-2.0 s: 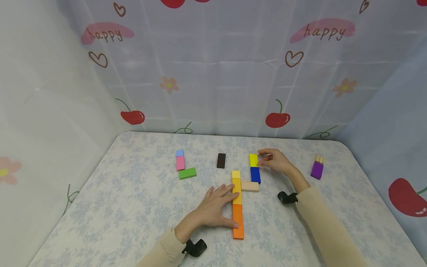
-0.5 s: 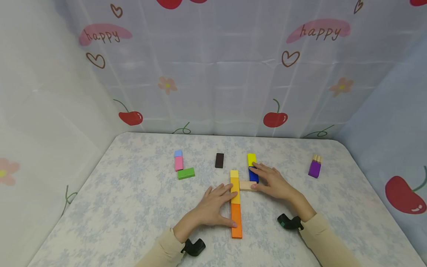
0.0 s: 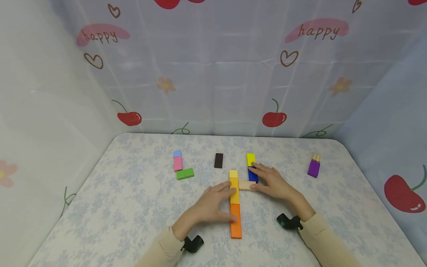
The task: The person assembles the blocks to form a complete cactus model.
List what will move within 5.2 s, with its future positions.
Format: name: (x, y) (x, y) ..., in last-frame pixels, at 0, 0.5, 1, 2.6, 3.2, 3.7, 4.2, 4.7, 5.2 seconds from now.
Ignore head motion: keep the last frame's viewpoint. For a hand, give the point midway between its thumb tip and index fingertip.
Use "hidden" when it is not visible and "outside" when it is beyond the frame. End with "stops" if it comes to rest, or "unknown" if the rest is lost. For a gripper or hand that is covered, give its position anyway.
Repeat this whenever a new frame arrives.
dark brown block: (219, 160) (219, 160) (219, 160) (229, 159) (233, 162) stops
left hand: (239, 202) (222, 161) (221, 159) (229, 158) (233, 161) stops

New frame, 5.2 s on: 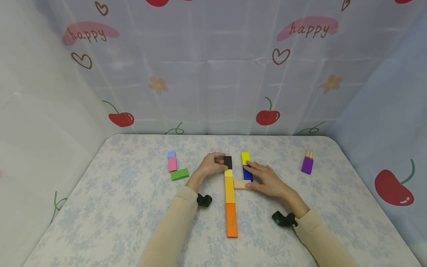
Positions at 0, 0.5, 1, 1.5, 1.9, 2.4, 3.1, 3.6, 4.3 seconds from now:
left hand: (229, 161) (232, 168) (235, 184) (234, 186) unknown

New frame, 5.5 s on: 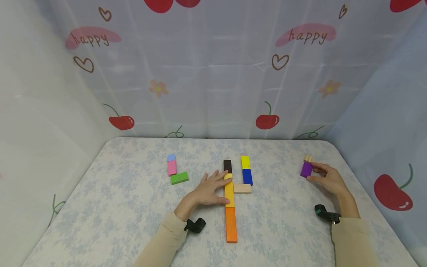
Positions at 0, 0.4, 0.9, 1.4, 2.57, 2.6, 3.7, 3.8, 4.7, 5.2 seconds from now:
purple block: (306, 170) (306, 170) (299, 163) (277, 150) (228, 147) (228, 148) (227, 153) stops
right hand: (310, 169) (310, 169) (304, 162) (281, 149) (232, 146) (231, 146) (230, 153) (230, 153) (231, 153) (237, 149)

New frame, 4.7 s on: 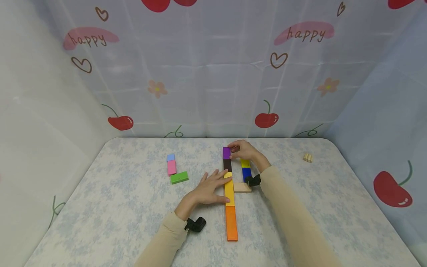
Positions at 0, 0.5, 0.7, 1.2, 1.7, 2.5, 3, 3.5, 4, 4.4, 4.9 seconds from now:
small ridged wooden block: (308, 157) (308, 157) (308, 157) (308, 157) (308, 157) (308, 157) (308, 157) (308, 157) (308, 156) (300, 150) (282, 142)
right hand: (230, 152) (237, 148) (246, 148) (282, 147) (305, 145) (312, 154) (312, 156) (311, 156) (312, 155) (303, 149) (286, 141)

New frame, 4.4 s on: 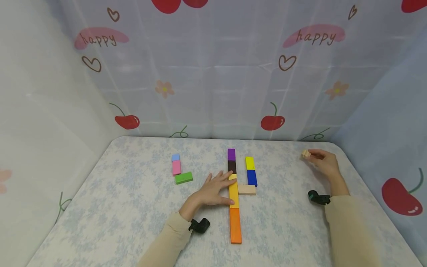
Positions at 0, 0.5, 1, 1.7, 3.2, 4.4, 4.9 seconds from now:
small ridged wooden block: (306, 154) (288, 145) (263, 136) (240, 132) (232, 144) stops
right hand: (309, 153) (292, 144) (267, 136) (244, 133) (235, 143) (236, 145) (237, 141)

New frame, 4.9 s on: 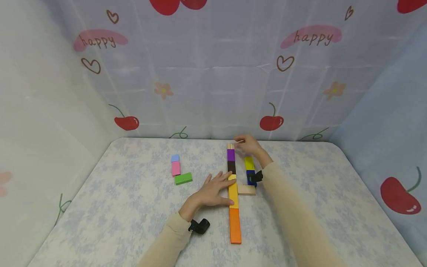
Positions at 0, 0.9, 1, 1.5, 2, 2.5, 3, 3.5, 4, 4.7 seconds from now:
right hand: (237, 142) (253, 153) (254, 158) (254, 171) (251, 179) stops

